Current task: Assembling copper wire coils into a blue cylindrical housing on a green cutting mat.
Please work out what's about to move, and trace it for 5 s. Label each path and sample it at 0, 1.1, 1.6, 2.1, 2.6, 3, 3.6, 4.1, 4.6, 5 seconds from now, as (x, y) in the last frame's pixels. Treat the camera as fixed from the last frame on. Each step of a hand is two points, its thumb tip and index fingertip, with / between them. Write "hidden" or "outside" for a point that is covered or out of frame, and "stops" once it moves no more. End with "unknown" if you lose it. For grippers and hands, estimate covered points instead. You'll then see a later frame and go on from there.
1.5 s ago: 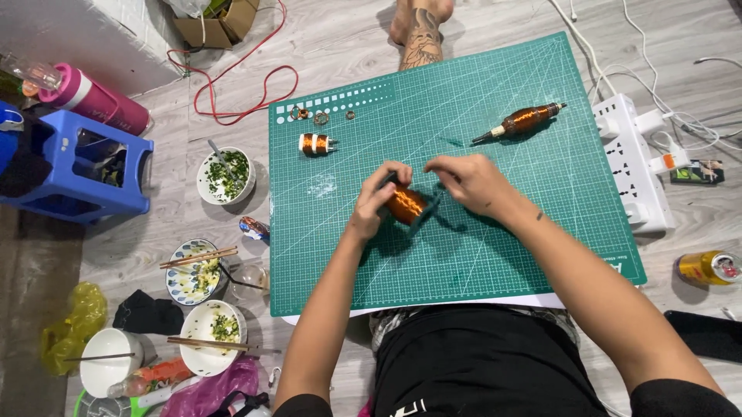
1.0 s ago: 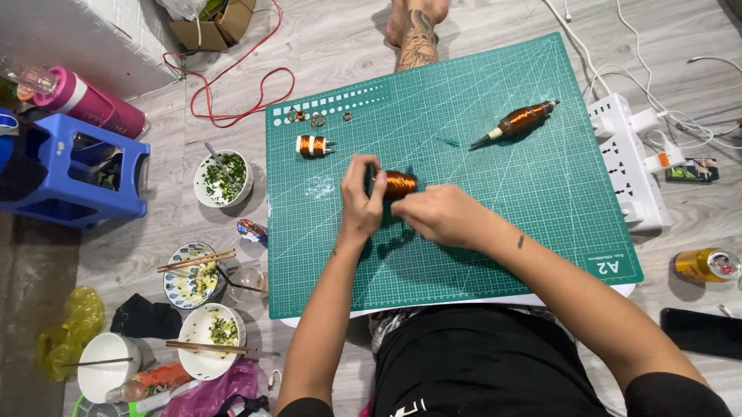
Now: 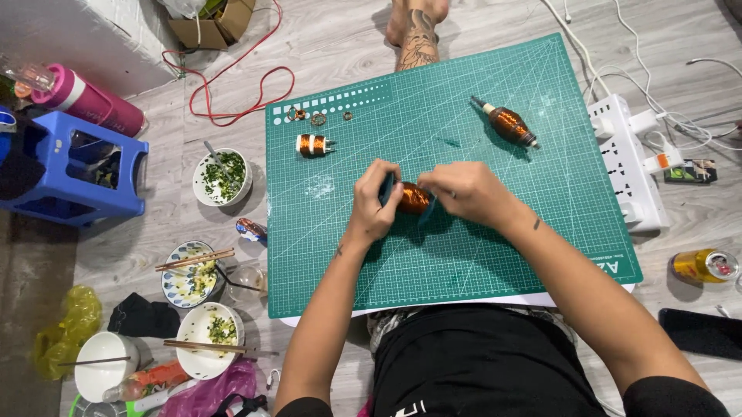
blue spool of copper wire: (409, 199) (410, 190) (387, 178) (393, 168) (409, 176) (402, 176) (403, 169) (402, 165) (404, 169) (396, 171)
copper-wound spindle with pointed tip: (508, 124) (467, 156) (472, 150) (464, 148) (444, 143) (444, 142) (447, 141) (448, 139) (450, 139) (447, 149)
left hand: (402, 184)/(401, 181) (408, 179)/(408, 173) (371, 167)/(376, 167) (394, 167)/(380, 156) (413, 178)/(405, 140) (412, 171)/(376, 143) (425, 183)/(382, 131) (421, 179)/(409, 157) (425, 185)/(407, 163) (420, 180)/(403, 163)
right hand: (427, 179)/(421, 183) (425, 179)/(419, 175) (427, 177)/(430, 182) (419, 188)/(420, 186) (424, 175)/(417, 161) (423, 172)/(418, 165) (427, 167)/(423, 163) (422, 170)/(425, 168) (428, 176)/(424, 171) (486, 135)/(453, 105)

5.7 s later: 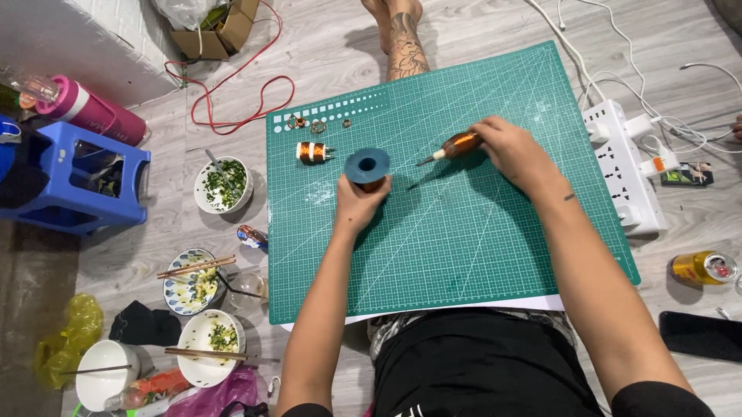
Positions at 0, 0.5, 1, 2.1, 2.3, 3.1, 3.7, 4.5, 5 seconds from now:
blue spool of copper wire: (368, 173) (204, 183) (313, 213) (395, 194) (405, 195) (398, 167) (401, 178) (397, 177) (387, 181)
copper-wound spindle with pointed tip: (458, 146) (499, 127) (506, 128) stops
left hand: (390, 177)/(376, 166) (227, 165)/(206, 165) (344, 213)/(334, 200) (417, 185)/(403, 161) (418, 189)/(409, 150) (396, 158)/(380, 150) (421, 178)/(407, 148) (422, 189)/(412, 174) (415, 184)/(407, 181)
right hand: (484, 146)/(473, 130) (522, 131)/(515, 112) (458, 164)/(441, 132) (430, 179)/(427, 177) (431, 178)/(429, 173) (417, 200)/(410, 201) (432, 177)/(423, 178) (431, 176)/(424, 174) (432, 178)/(430, 177)

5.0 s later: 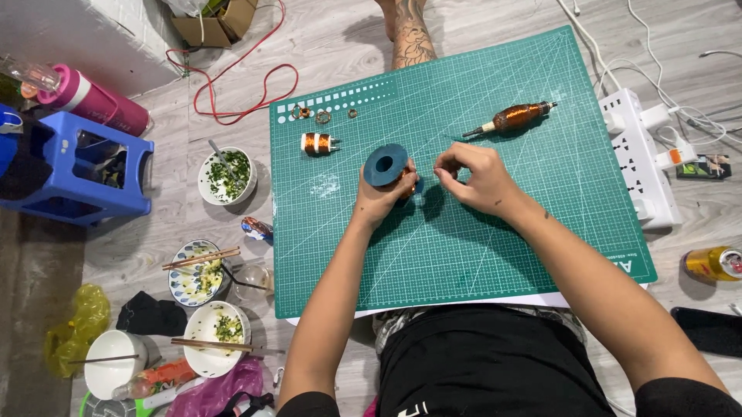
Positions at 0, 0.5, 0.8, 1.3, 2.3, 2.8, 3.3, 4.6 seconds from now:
blue spool of copper wire: (392, 173) (401, 182) (372, 166) (392, 175) (392, 173) (402, 179) (411, 186) (410, 179)
left hand: (420, 176)/(412, 173) (428, 189)/(420, 185) (402, 168)/(396, 170) (419, 182)/(404, 181) (419, 180)/(406, 178) (420, 172)/(405, 143) (422, 177)/(416, 147) (387, 164)/(406, 145)
right hand: (437, 170)/(435, 168) (434, 170)/(432, 170) (439, 176)/(437, 175) (426, 186)/(421, 178) (428, 179)/(424, 172) (430, 171)/(425, 170) (436, 168)/(426, 166) (436, 167)/(427, 166)

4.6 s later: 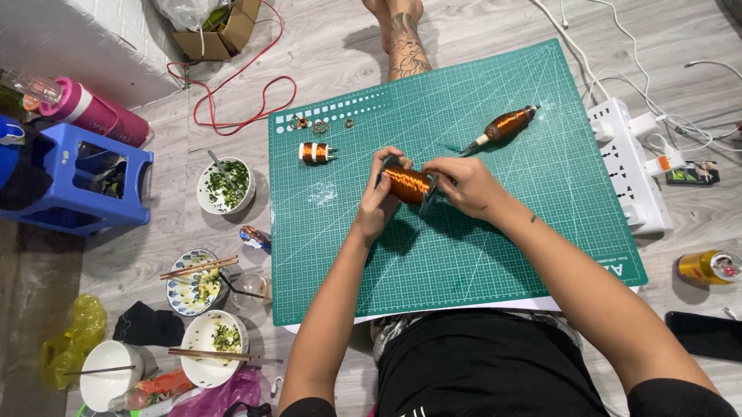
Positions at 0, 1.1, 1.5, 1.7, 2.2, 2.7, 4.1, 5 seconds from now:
blue spool of copper wire: (407, 185) (398, 193) (389, 164) (401, 182) (384, 170) (400, 196) (397, 178) (403, 180)
copper-wound spindle with pointed tip: (506, 126) (492, 143) (488, 146) (486, 146) (486, 148) (484, 151) (471, 161) (468, 159)
left hand: (385, 170)/(403, 152) (388, 183)/(393, 159) (385, 158)/(371, 149) (404, 175)/(393, 156) (375, 158)/(369, 151) (396, 182)/(394, 164) (395, 165)/(385, 155) (405, 170)/(391, 157)
right hand: (433, 173)/(424, 172) (424, 188)/(416, 191) (414, 204)/(410, 204) (421, 192)/(409, 189) (420, 200)/(421, 204) (432, 175)/(422, 177) (430, 179)/(419, 182) (430, 182)/(420, 181)

